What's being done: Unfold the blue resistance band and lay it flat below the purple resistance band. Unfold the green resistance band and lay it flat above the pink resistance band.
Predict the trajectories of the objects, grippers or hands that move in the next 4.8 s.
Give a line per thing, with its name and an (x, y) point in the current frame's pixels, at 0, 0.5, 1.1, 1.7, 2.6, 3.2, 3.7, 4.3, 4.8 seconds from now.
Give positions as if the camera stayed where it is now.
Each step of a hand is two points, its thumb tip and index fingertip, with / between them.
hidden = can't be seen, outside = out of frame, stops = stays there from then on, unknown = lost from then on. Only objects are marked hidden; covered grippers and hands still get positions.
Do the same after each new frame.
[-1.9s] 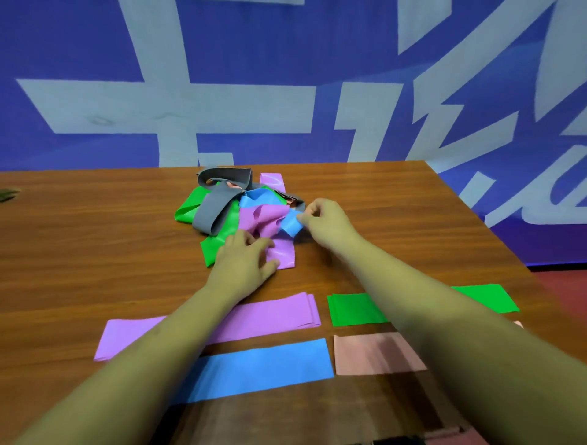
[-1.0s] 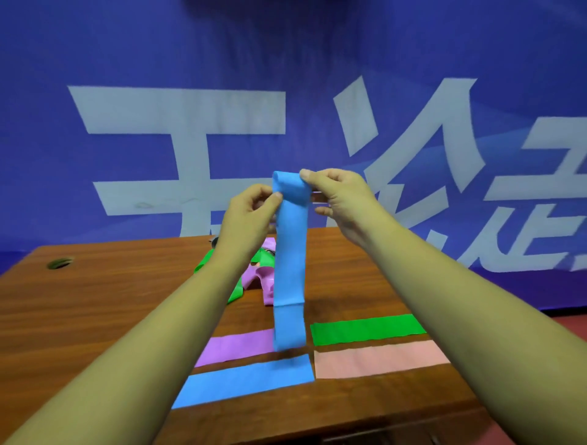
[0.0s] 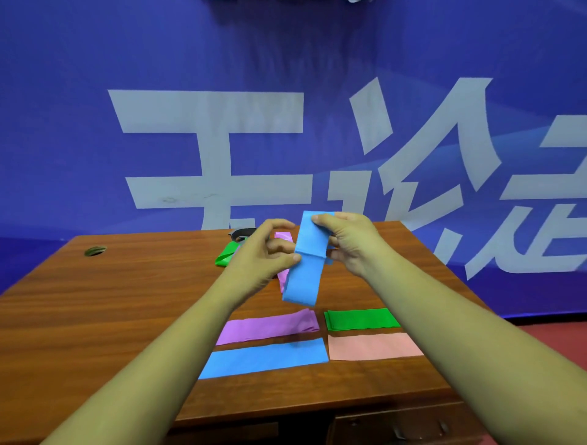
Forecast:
blue resistance band: (308, 258) (303, 263) (293, 227) (273, 255) (260, 290) (245, 343) (245, 360) stops
left hand: (298, 259)/(297, 233) (288, 227)/(293, 219) (274, 197)/(270, 191) (292, 229)/(292, 228) (236, 338)/(238, 339) (162, 363)/(163, 359) (165, 370)/(163, 369) (185, 335)/(183, 327) (240, 296)/(235, 291)
right hand: (310, 220)/(313, 220) (317, 226)/(316, 243) (290, 207)/(293, 201) (289, 183)/(289, 190) (299, 226)/(304, 228) (309, 307)/(315, 309) (314, 330)/(315, 336) (307, 310)/(308, 305) (266, 289)/(265, 282)

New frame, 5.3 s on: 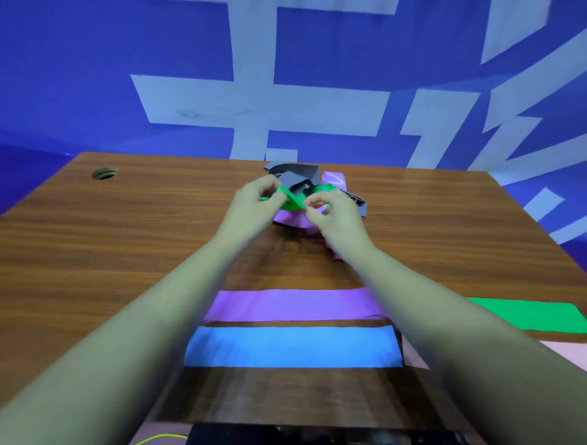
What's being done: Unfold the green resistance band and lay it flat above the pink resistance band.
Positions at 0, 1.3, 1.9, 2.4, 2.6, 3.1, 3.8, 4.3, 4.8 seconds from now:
green resistance band: (293, 199) (346, 197) (336, 263) (353, 259) (359, 246) (362, 245) (325, 245) (418, 293) (361, 287)
left hand: (281, 197)/(281, 201) (342, 169)/(324, 95) (328, 238)/(378, 188) (333, 251)/(336, 215) (328, 231)/(346, 224) (297, 172)/(322, 168) (341, 150)/(359, 146) (364, 192)/(369, 150) (354, 167)/(362, 155)
right hand: (306, 212)/(301, 210) (375, 189)/(368, 189) (372, 216)/(360, 135) (369, 175)/(387, 176) (401, 151)/(420, 158) (396, 215)/(418, 166) (384, 178)/(379, 167) (404, 159)/(405, 169) (384, 169)/(386, 164)

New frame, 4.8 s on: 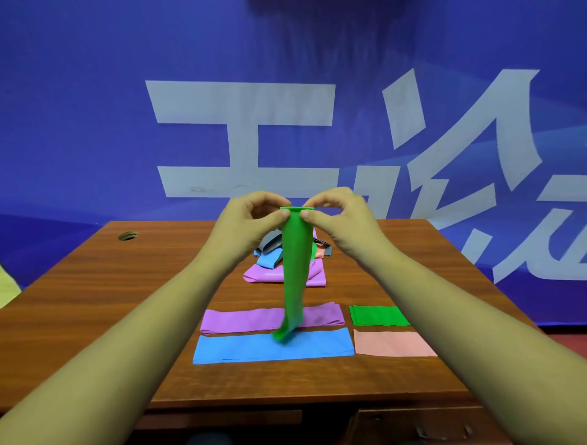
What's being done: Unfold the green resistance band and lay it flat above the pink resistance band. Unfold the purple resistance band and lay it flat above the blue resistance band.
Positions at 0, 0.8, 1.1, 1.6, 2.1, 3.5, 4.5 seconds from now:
green resistance band: (295, 268) (313, 252) (341, 272) (401, 301) (434, 314) (416, 312) (416, 312)
purple resistance band: (277, 273) (277, 273) (277, 273) (277, 273) (277, 273) (294, 275) (295, 240)
left hand: (288, 211)/(291, 206) (323, 273)/(327, 267) (325, 306)/(330, 305) (335, 298)/(337, 299) (366, 303)/(362, 301) (287, 281)/(282, 276) (286, 238)/(292, 220)
right hand: (303, 212)/(304, 209) (318, 180)/(318, 182) (377, 195)/(380, 199) (456, 271)/(462, 275) (484, 302)/(489, 306) (306, 277)/(307, 271) (325, 196)/(320, 196)

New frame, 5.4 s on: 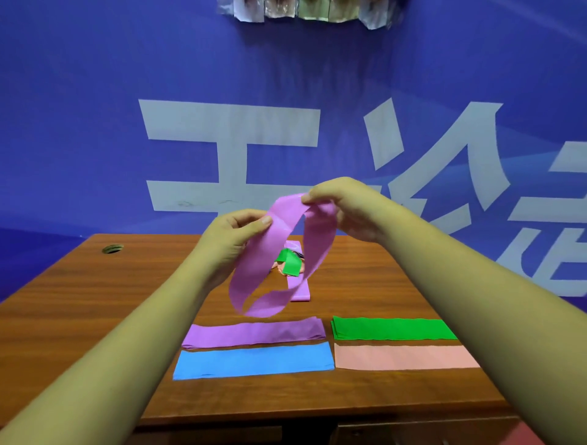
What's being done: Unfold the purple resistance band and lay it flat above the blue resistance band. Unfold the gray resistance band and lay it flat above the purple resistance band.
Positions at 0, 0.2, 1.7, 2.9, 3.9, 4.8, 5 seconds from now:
purple resistance band: (271, 246) (289, 259) (270, 245) (293, 265) (262, 308) (251, 333) (255, 332)
left hand: (272, 220)/(277, 221) (260, 217)/(268, 215) (258, 205)/(271, 202) (295, 239)/(295, 241) (194, 319)/(187, 321) (185, 336)/(190, 336) (193, 327)/(195, 323)
right hand: (302, 204)/(302, 208) (301, 211)/(305, 213) (294, 219)/(300, 213) (291, 204)/(296, 212) (320, 282)/(322, 284) (312, 319)/(316, 318) (312, 310)/(315, 310)

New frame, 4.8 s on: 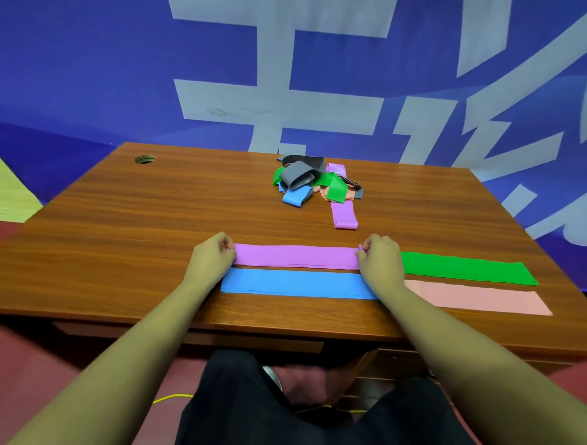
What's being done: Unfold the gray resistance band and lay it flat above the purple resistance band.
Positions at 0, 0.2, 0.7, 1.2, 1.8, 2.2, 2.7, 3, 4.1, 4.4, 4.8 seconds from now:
gray resistance band: (298, 172) (298, 172) (298, 172) (300, 171) (316, 123) (336, 142) (331, 165) (326, 187) (337, 179) (319, 185) (295, 216)
left hand: (229, 253)/(234, 253) (236, 245)/(238, 241) (276, 191)/(276, 189) (293, 170)/(293, 168) (307, 83)/(308, 83) (344, 52)/(344, 58) (323, 87)/(326, 89) (303, 133)/(294, 148) (347, 164)/(347, 159) (297, 222)/(298, 222) (232, 228)/(234, 225)
right hand: (360, 249)/(364, 248) (362, 240)/(365, 240) (325, 193)/(325, 188) (317, 171)/(312, 171) (347, 83)/(339, 83) (355, 123)/(353, 121) (337, 160)/(335, 161) (356, 130)/(354, 137) (353, 98)/(353, 105) (375, 107)/(371, 114) (361, 190)/(361, 192)

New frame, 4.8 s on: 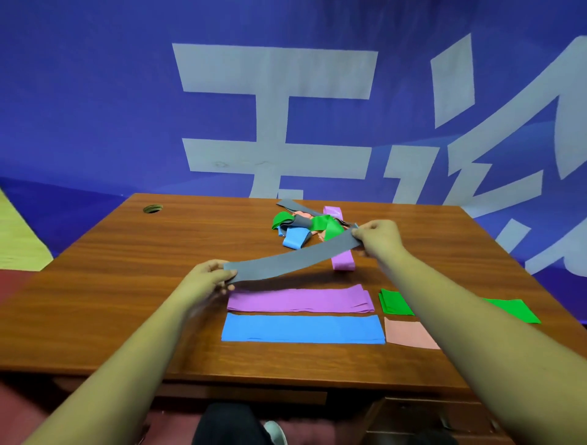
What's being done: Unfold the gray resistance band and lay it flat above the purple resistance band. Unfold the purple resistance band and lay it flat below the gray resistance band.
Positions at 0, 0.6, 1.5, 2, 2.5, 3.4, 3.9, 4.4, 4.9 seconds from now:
gray resistance band: (293, 261) (294, 275) stops
purple resistance band: (342, 256) (342, 256) (339, 248) (340, 241) (356, 196) (321, 236) (352, 236) (344, 218) (342, 228)
left hand: (233, 275)/(235, 272) (237, 274)/(234, 277) (318, 274)/(325, 272) (316, 276)/(326, 274) (322, 235)/(326, 233) (345, 218)/(340, 203) (342, 258)/(345, 258) (305, 266)/(316, 259) (314, 226)/(326, 240)
right hand: (354, 234)/(355, 237) (348, 264)/(352, 271) (348, 255)/(356, 261) (348, 244)/(350, 240) (365, 174)/(363, 169) (359, 188)/(356, 178) (363, 167)/(365, 154) (407, 161)/(410, 151) (381, 164)/(375, 160)

